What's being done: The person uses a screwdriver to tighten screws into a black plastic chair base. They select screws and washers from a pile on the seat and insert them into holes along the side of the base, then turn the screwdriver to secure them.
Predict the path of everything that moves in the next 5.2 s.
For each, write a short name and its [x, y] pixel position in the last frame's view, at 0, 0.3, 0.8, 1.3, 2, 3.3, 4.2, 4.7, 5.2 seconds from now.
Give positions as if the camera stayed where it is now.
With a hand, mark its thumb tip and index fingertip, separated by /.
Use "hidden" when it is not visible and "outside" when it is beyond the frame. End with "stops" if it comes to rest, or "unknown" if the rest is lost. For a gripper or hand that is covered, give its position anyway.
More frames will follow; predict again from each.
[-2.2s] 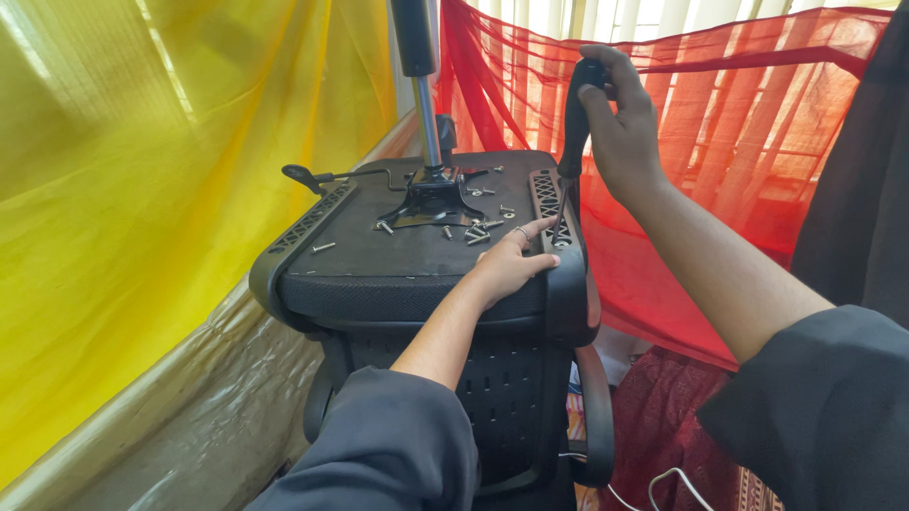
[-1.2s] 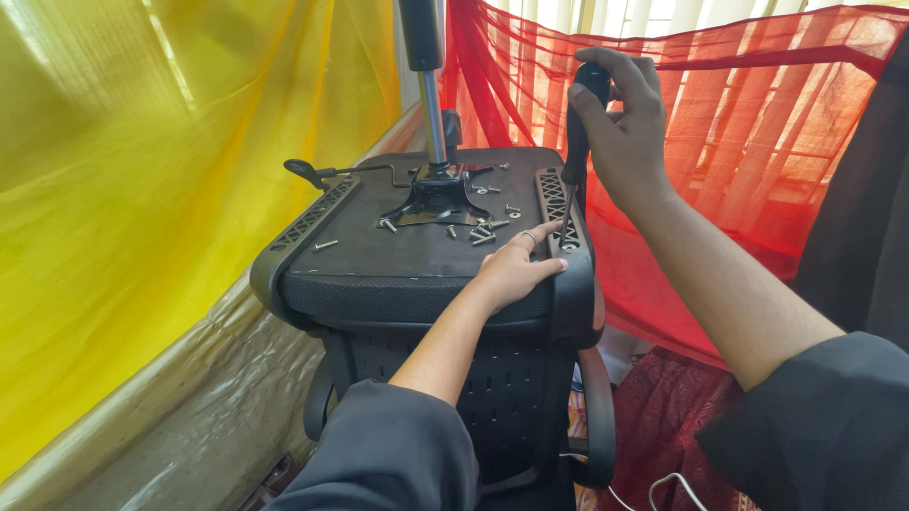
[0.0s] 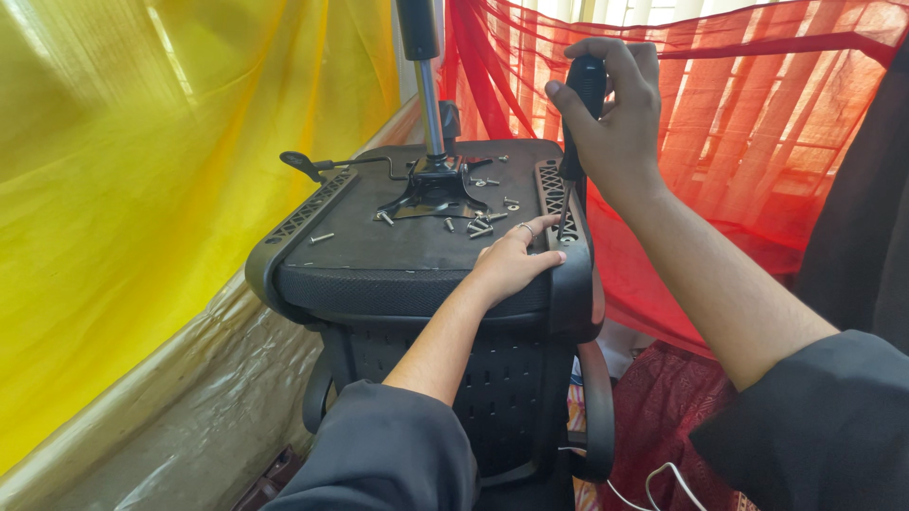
black-handled screwdriver: [574, 139] [575, 138] [577, 137] [575, 142] [573, 142] [591, 150] [598, 106] [582, 102] [566, 113]
left hand: [563, 260]/[557, 216] [563, 261]/[556, 217] [564, 262]/[557, 217] [565, 264]/[556, 219] [563, 265]/[557, 218] [559, 268]/[555, 221] [540, 233]/[528, 207] [544, 198]/[541, 174] [538, 200]/[545, 176]
right hand: [557, 88]/[574, 56] [579, 79]/[585, 54] [582, 82]/[587, 48] [558, 97]/[585, 58] [554, 99]/[572, 64] [567, 129]/[598, 80] [606, 89]/[652, 26] [581, 86]/[611, 31] [561, 101]/[581, 45]

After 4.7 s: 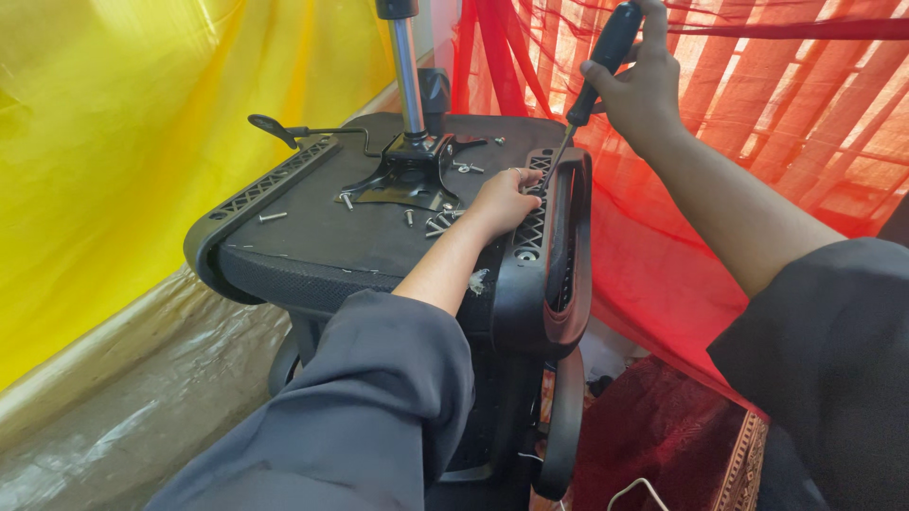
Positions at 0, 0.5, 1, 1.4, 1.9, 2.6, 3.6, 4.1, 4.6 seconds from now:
black-handled screwdriver: [589, 91] [570, 102] [565, 104] [561, 100] [561, 97] [555, 98] [541, 99] stops
right hand: [591, 70]/[635, 0] [565, 87]/[597, 16] [556, 75]/[592, 21] [555, 76]/[583, 19] [558, 72]/[574, 14] [547, 72]/[567, 19] [538, 73]/[544, 15] [531, 77]/[541, 7] [527, 75]/[537, 12]

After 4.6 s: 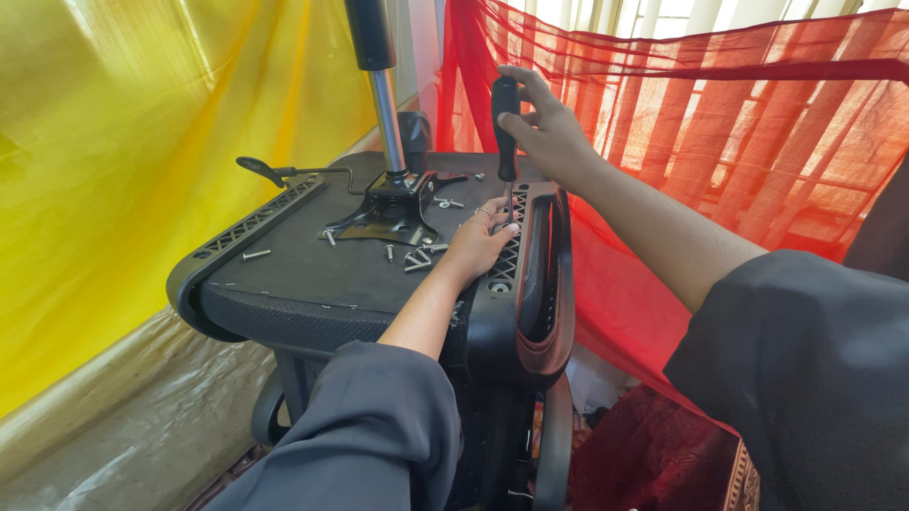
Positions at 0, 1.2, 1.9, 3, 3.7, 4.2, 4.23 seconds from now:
black-handled screwdriver: [507, 145] [505, 145] [507, 151] [501, 151] [499, 154] [490, 154] [491, 153]
right hand: [498, 123]/[504, 69] [502, 118]/[497, 69] [497, 121]/[504, 77] [499, 114]/[490, 80] [490, 121]/[487, 79] [486, 130]/[471, 83] [486, 128]/[469, 79]

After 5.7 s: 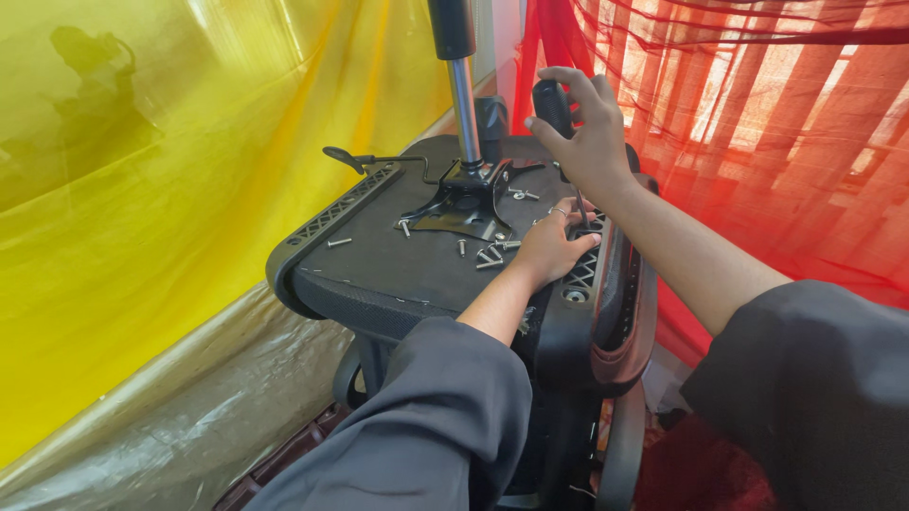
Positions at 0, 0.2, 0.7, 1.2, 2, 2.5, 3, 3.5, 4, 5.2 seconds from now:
black-handled screwdriver: [561, 146] [557, 144] [564, 139] [559, 139] [561, 146] [567, 147] [584, 142] [592, 140] [576, 142] [570, 145]
right hand: [531, 123]/[543, 72] [545, 120]/[543, 75] [542, 124]/[554, 74] [529, 130]/[546, 73] [541, 121]/[548, 71] [543, 124]/[550, 72] [561, 114]/[583, 62] [566, 110]/[596, 53] [561, 113]/[578, 58] [559, 125]/[569, 57]

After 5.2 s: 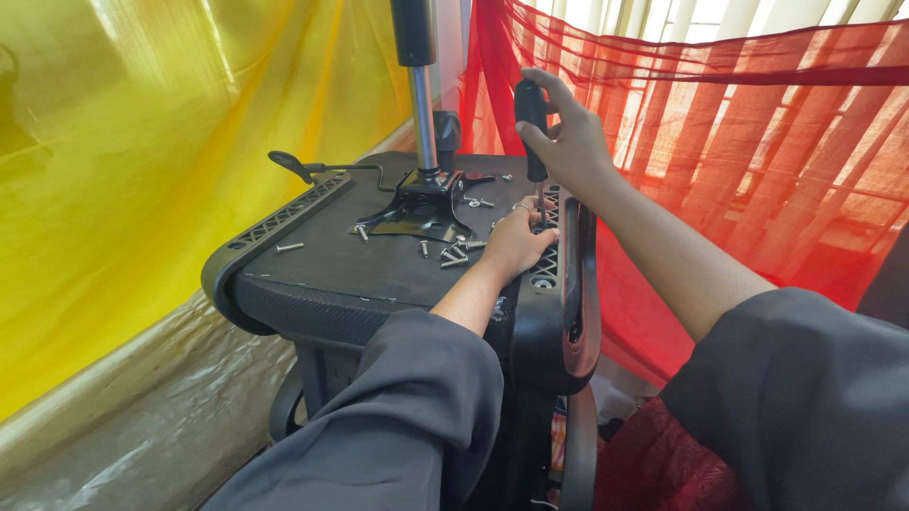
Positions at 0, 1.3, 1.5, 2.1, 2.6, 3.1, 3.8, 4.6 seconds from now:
black-handled screwdriver: [534, 148] [537, 144] [543, 144] [562, 141] [561, 141] [556, 144] [564, 145] [557, 143]
right hand: [525, 129]/[532, 71] [526, 118]/[538, 69] [524, 112]/[539, 55] [543, 110]/[566, 58] [556, 106]/[569, 60] [549, 116]/[563, 62] [557, 121]/[580, 66] [541, 113]/[564, 66]

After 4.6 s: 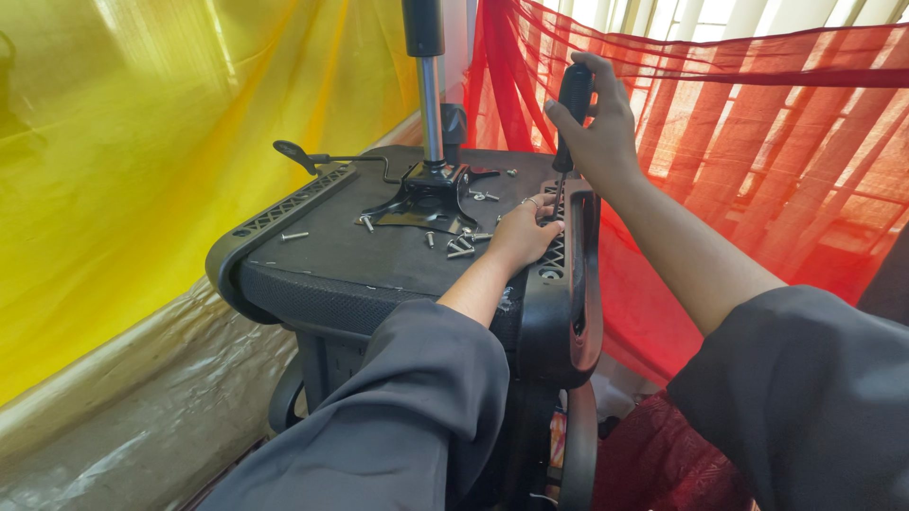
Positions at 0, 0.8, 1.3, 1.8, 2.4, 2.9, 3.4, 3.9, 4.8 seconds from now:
black-handled screwdriver: [568, 136] [544, 134] [567, 135] [565, 136] [549, 140] [540, 145] [550, 143] stops
right hand: [553, 106]/[578, 58] [536, 130]/[560, 55] [540, 152]/[565, 146] [547, 156]/[566, 153] [535, 159]/[555, 156] [534, 162]/[548, 152] [544, 159]/[552, 147] [547, 159]/[555, 144] [538, 163]/[559, 149]

